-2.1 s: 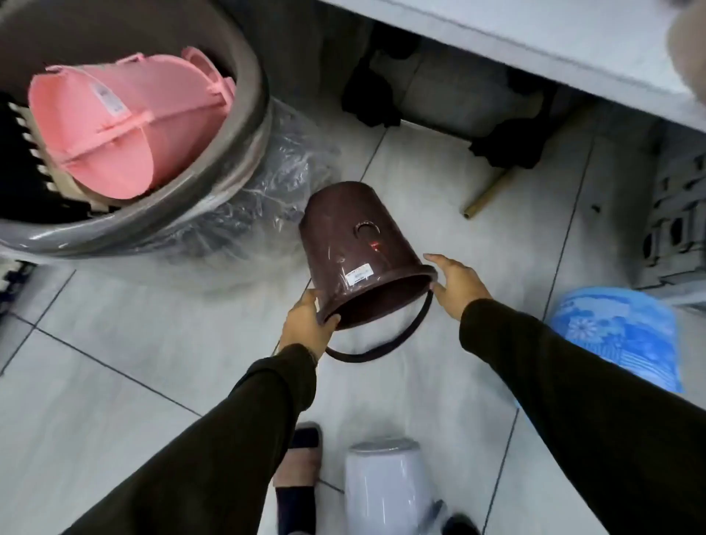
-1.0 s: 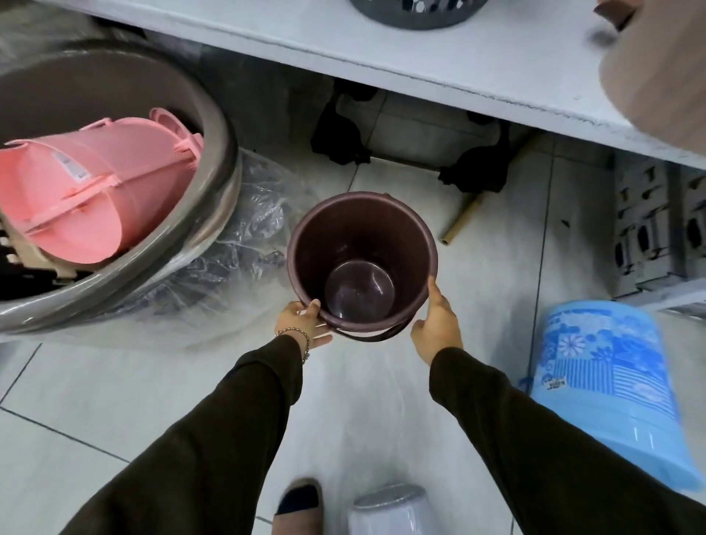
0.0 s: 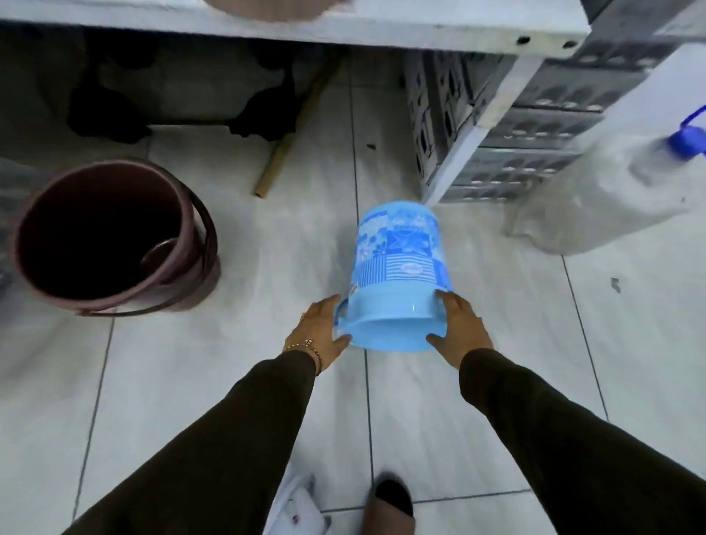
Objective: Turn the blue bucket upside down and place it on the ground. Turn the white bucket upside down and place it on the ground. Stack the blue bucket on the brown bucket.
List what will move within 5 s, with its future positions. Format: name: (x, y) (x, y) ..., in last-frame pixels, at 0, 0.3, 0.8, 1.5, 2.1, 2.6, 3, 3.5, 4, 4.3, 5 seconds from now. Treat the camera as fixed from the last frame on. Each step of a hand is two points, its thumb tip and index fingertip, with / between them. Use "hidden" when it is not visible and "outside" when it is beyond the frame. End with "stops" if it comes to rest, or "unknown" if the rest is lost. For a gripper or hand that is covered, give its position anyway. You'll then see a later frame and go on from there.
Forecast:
blue patterned bucket: (397, 276) (405, 270) (402, 239) (409, 236) (409, 236) (409, 236) (409, 236) (409, 236) (413, 239) (367, 208) outside
small white bucket: (298, 507) (298, 507) (298, 507) (298, 507) (266, 473) (298, 431) (296, 399) (287, 403) stops
left hand: (351, 335)/(338, 296) (352, 309)/(342, 287) (348, 259)/(334, 230) (322, 331)/(302, 282) outside (219, 493)/(211, 480) (232, 440)/(227, 436) (311, 302)/(287, 289) (397, 273)/(390, 295) (298, 232)/(277, 255) outside
right hand: (431, 334)/(439, 290) (456, 295)/(455, 273) (468, 252)/(481, 237) (446, 305)/(463, 254) outside/(297, 530) (324, 445)/(319, 401) (338, 416)/(334, 365) (451, 292)/(470, 297) (458, 287)/(460, 273) (453, 280)/(456, 251) (36, 179)/(47, 138)

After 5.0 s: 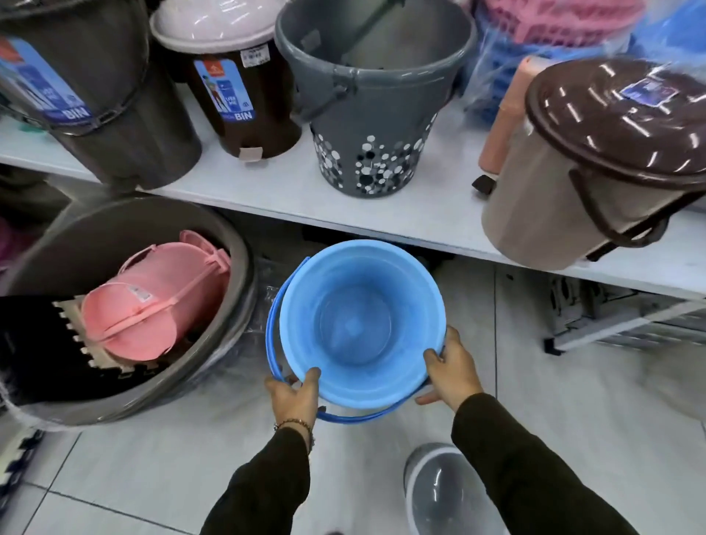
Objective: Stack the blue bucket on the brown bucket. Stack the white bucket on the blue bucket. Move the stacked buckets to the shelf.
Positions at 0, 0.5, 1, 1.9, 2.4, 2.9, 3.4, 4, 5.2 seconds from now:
brown plastic bucket: (349, 335) (349, 335) (349, 335) (349, 335) (349, 335) (349, 335) (349, 335) (382, 480) outside
blue patterned bucket: (362, 325) (350, 349) (326, 377) (326, 377) (326, 377) (326, 377) (326, 377) (352, 420) hidden
small white bucket: (450, 493) (450, 493) (450, 493) (502, 470) (390, 356) (360, 361) (356, 365) (351, 407) hidden
left hand: (316, 369)/(292, 371) (302, 383)/(295, 368) (363, 458)/(322, 453) (457, 515)/(441, 469) (340, 407)/(321, 368) (328, 381)/(273, 369) (322, 390)/(306, 382) (301, 442)/(281, 423) unknown
right hand: (427, 353)/(428, 327) (401, 379)/(409, 367) (485, 496)/(503, 472) (567, 496)/(567, 478) (445, 373)/(460, 346) (396, 368)/(414, 349) (385, 378)/(419, 391) (407, 423)/(420, 421) unknown

